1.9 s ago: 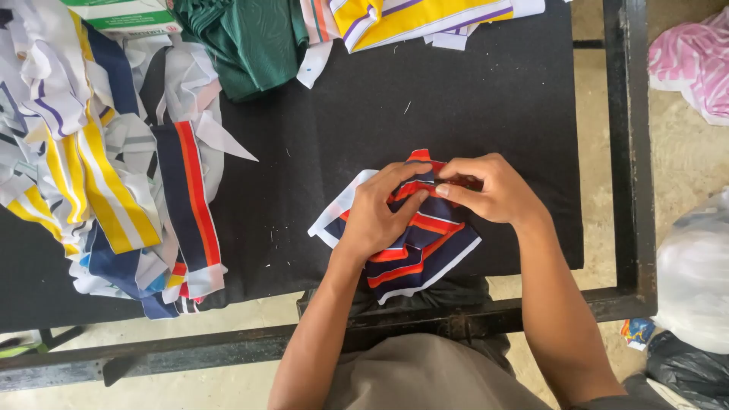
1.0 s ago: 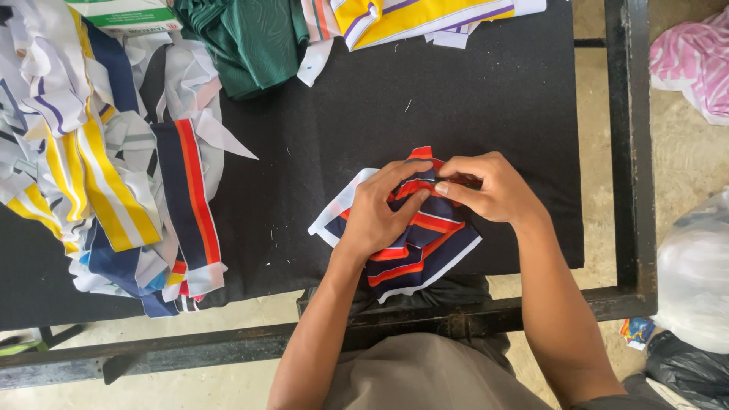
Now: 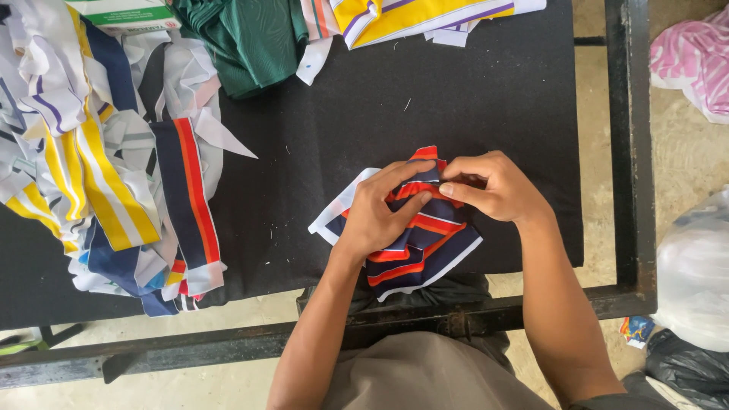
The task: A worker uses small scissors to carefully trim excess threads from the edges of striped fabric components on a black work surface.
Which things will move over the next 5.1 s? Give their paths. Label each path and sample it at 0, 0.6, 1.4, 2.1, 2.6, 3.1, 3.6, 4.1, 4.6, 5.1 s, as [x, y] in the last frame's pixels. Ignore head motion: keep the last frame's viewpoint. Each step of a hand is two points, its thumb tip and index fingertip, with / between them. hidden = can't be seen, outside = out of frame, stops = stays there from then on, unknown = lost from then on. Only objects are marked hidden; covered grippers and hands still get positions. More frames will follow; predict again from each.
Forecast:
left hand: [429, 195]/[435, 162] [432, 196]/[436, 162] [431, 197]/[435, 160] [433, 200]/[441, 162] [434, 202]/[442, 165] stops

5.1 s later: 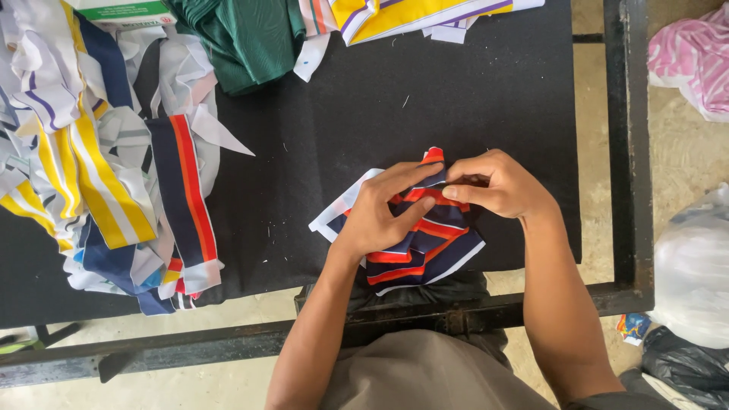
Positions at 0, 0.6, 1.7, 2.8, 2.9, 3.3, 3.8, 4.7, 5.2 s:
small dark thread scissors: [466, 180] [468, 183] [463, 185] [465, 169] [464, 170] [460, 162] [463, 171] [460, 183] [462, 182]
left hand: [434, 200]/[444, 163] [414, 186]/[419, 158] [409, 179]/[408, 150] [425, 202]/[429, 186] [418, 197]/[428, 189] [417, 199]/[425, 184] [418, 194]/[421, 167] [424, 196]/[427, 165] [425, 197]/[428, 166]
right hand: [444, 192]/[439, 196] [448, 193]/[442, 199] [444, 196]/[436, 198] [441, 179]/[447, 184] [440, 183]/[446, 185] [433, 170]/[435, 167] [443, 174]/[428, 168] [436, 188]/[426, 190] [439, 187]/[431, 189]

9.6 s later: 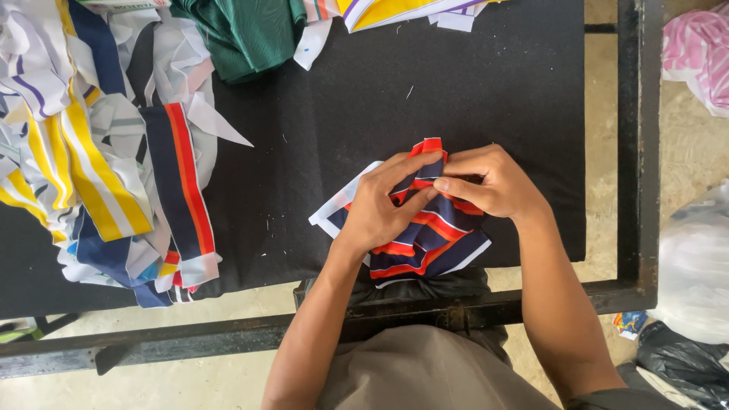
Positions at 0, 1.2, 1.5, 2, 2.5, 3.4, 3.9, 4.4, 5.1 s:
navy and red striped fabric: [421, 214] [421, 211] [421, 212] [437, 203] [428, 213] stops
small dark thread scissors: [462, 178] [471, 169] [489, 145] [531, 142] [502, 153] [473, 159] [476, 155] stops
left hand: [436, 190]/[442, 151] [428, 190]/[437, 152] [419, 190]/[427, 128] [424, 198]/[429, 157] [403, 169]/[408, 168] [413, 169]/[415, 162] [397, 168]/[436, 150] [431, 191]/[432, 168] [425, 188]/[429, 173]
right hand: [442, 183]/[434, 192] [449, 183]/[444, 175] [441, 172]/[439, 150] [485, 149]/[489, 141] [465, 167]/[467, 170] [444, 165]/[444, 168] [445, 155]/[448, 156] [444, 153]/[446, 155] [444, 148]/[444, 155]

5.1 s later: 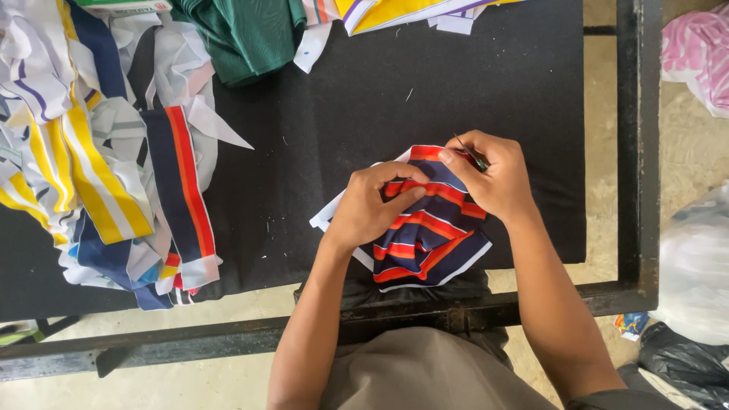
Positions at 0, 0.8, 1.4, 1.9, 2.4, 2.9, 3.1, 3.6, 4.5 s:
small dark thread scissors: [472, 155] [460, 178] [456, 175] stops
left hand: [425, 191]/[429, 176] [418, 181]/[425, 159] [418, 178]/[424, 161] [419, 179]/[426, 161] [420, 183]/[427, 166] [424, 185]/[433, 165] stops
right hand: [444, 151]/[444, 158] [442, 186]/[435, 179] [442, 179]/[438, 179] [441, 180]/[439, 182] [441, 181]/[438, 183] stops

